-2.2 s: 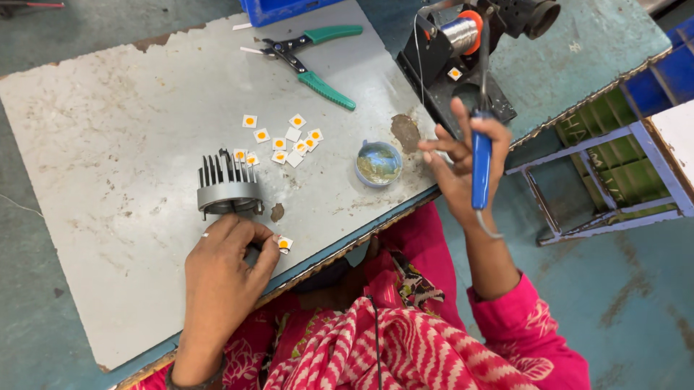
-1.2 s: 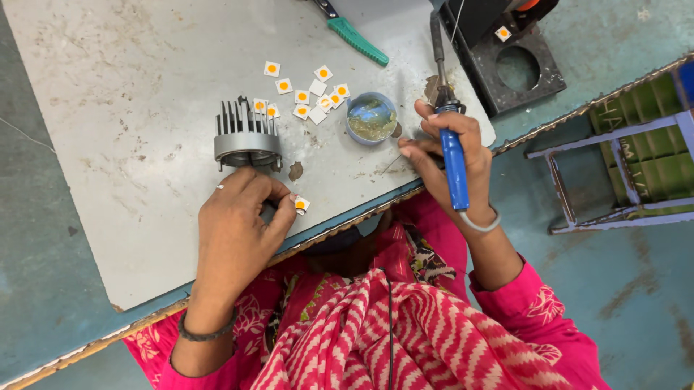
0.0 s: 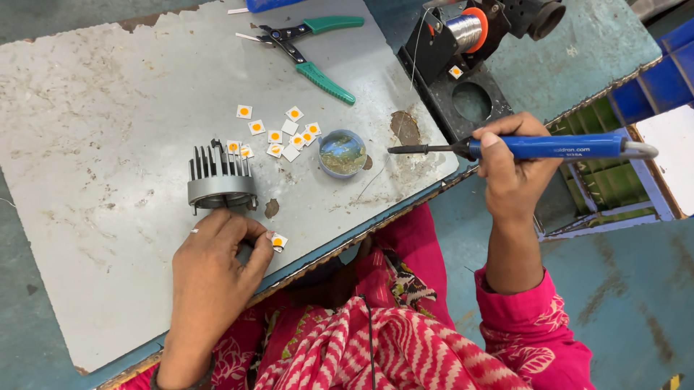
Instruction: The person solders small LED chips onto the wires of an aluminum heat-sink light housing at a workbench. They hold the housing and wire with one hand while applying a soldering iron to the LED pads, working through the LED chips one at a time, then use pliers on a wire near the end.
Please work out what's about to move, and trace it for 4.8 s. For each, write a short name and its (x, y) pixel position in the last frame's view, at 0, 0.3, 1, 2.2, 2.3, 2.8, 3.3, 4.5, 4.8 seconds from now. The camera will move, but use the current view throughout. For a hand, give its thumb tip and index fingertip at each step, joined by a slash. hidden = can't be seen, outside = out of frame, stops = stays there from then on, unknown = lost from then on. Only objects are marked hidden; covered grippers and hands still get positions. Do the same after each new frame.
blue soldering iron: (512, 147) (509, 147) (526, 153) (533, 179) (527, 179) (509, 163) (520, 161) (304, 206) (304, 204)
right hand: (491, 134)/(486, 141) (489, 135)/(484, 143) (520, 143)/(511, 146) (552, 170)/(543, 173) (528, 164)/(519, 167) (494, 146)/(487, 148) (507, 146)/(500, 153) (283, 250)/(293, 224) (284, 247)/(293, 221)

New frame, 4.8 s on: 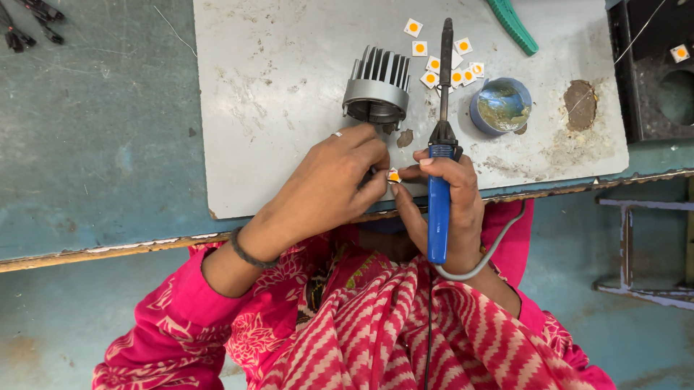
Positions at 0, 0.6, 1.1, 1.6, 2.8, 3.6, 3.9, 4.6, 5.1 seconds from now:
blue soldering iron: (441, 152) (440, 150) (439, 152) (442, 153) (573, 192) (547, 183) stops
left hand: (381, 176)/(378, 166) (381, 171)/(377, 162) (381, 166)/(376, 160) (383, 163)/(374, 159) (386, 162)/(376, 159) (385, 161)/(376, 159) (383, 164)/(374, 162) stops
right hand: (398, 187)/(430, 163) (397, 183)/(429, 161) (398, 184)/(430, 161) (401, 184)/(431, 162) (604, 184)/(602, 177) (536, 168)/(536, 170) (530, 168)/(526, 175) (551, 167)/(543, 173) (524, 165)/(523, 169)

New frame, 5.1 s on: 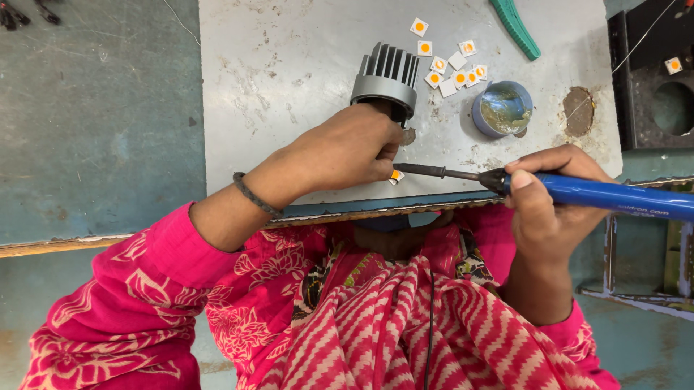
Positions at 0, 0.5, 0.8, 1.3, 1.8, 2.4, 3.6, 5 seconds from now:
blue soldering iron: (548, 186) (557, 184) (548, 181) (546, 183) (559, 189) (567, 193) (450, 144) (450, 140)
white and yellow LED chip: (396, 175) (395, 177) (396, 177) (395, 179) (395, 179) (394, 178) (410, 170) (406, 162)
left hand: (381, 163)/(374, 161) (382, 166)/(374, 162) (384, 168)/(375, 162) (383, 168)/(377, 161) (381, 169)/(374, 163) (382, 171)/(373, 165) (396, 166)/(393, 159) (390, 168)/(384, 160)
right hand: (523, 169)/(521, 172) (541, 167)/(538, 166) (526, 166)/(525, 164) (513, 174)/(513, 169) (530, 178)/(533, 172) (575, 194)/(574, 172) (408, 179)/(442, 153) (408, 170)/(443, 149)

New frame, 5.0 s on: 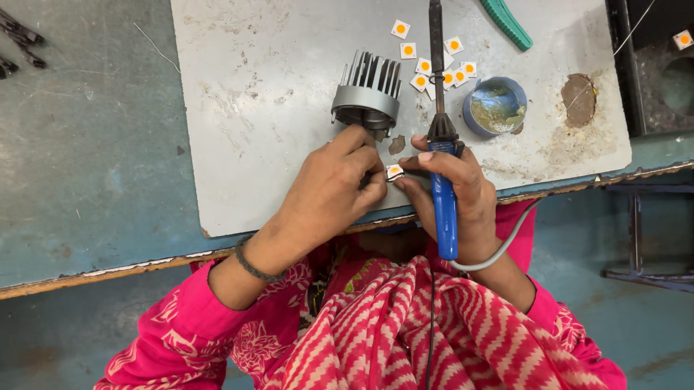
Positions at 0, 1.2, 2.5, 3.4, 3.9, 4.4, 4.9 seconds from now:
blue soldering iron: (441, 144) (627, 187) outside stops
finned aluminum housing with wires: (368, 93) (381, 121) outside hidden hidden hidden hidden
white and yellow LED chip: (395, 171) (356, 106) outside hidden hidden hidden hidden
left hand: (379, 178)/(372, 171) (348, 108)/(347, 105) outside (340, 178)/(326, 146) (388, 192)/(374, 153) (336, 228)/(317, 191) (268, 208)/(255, 191)
right hand: (399, 179)/(429, 158) (613, 224)/(661, 186) (686, 363)/outside unknown

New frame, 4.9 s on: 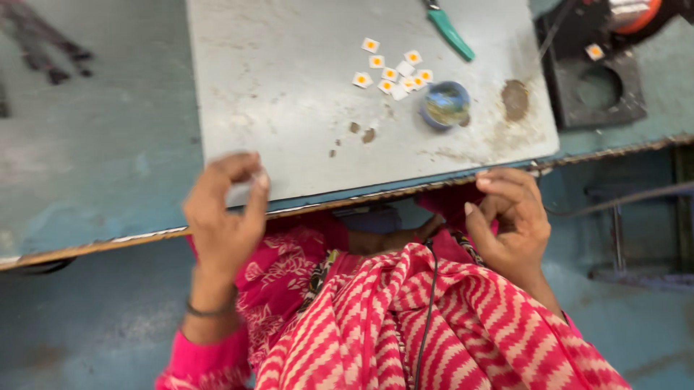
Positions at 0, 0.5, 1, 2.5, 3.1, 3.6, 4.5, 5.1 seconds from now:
finned aluminum housing with wires: hidden hidden outside (278, 116) (266, 94) (291, 94) (260, 119) (279, 111)
white and yellow LED chip: (362, 80) (362, 80) (362, 80) (362, 80) (368, 113) (373, 142) (356, 149) (356, 149)
round blue flux tub: (446, 105) (446, 105) (446, 105) (446, 105) (446, 105) (446, 105) (446, 105) (418, 115)
right hand: (470, 207)/(486, 186) (410, 213)/(410, 197) (415, 202)/(415, 188) (365, 129)/(354, 105) (373, 128)/(375, 118) (370, 147)/(368, 135) (419, 155)/(485, 87) (404, 142)/(466, 78)

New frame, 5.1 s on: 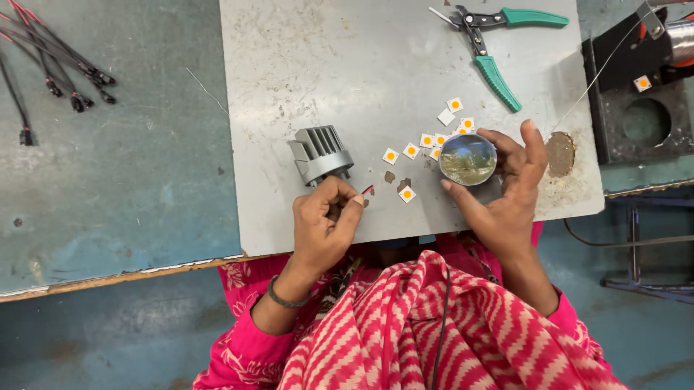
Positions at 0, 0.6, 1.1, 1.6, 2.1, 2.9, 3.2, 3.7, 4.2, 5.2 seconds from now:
finned aluminum housing with wires: (321, 155) (309, 160) (306, 164) (304, 170) (317, 197) (322, 190) (321, 191) (321, 191) (325, 195) (335, 183)
round blue flux tub: (467, 159) (527, 166) stops
green-handled wire stripper pliers: (496, 41) (496, 41) (516, 41) (536, 40) (407, 270) (411, 268) (411, 267) (410, 266) (399, 278) (451, 265)
left hand: (358, 197)/(354, 205) (356, 198)/(355, 203) (360, 201)/(347, 205) (352, 221)/(352, 213) (376, 251)/(376, 246) (382, 243)/(380, 245) (383, 241)/(377, 244) (383, 239)/(378, 244) (373, 246)/(375, 245) (378, 243)/(378, 234)
right hand: (449, 184)/(528, 130) (500, 181)/(599, 131) unknown

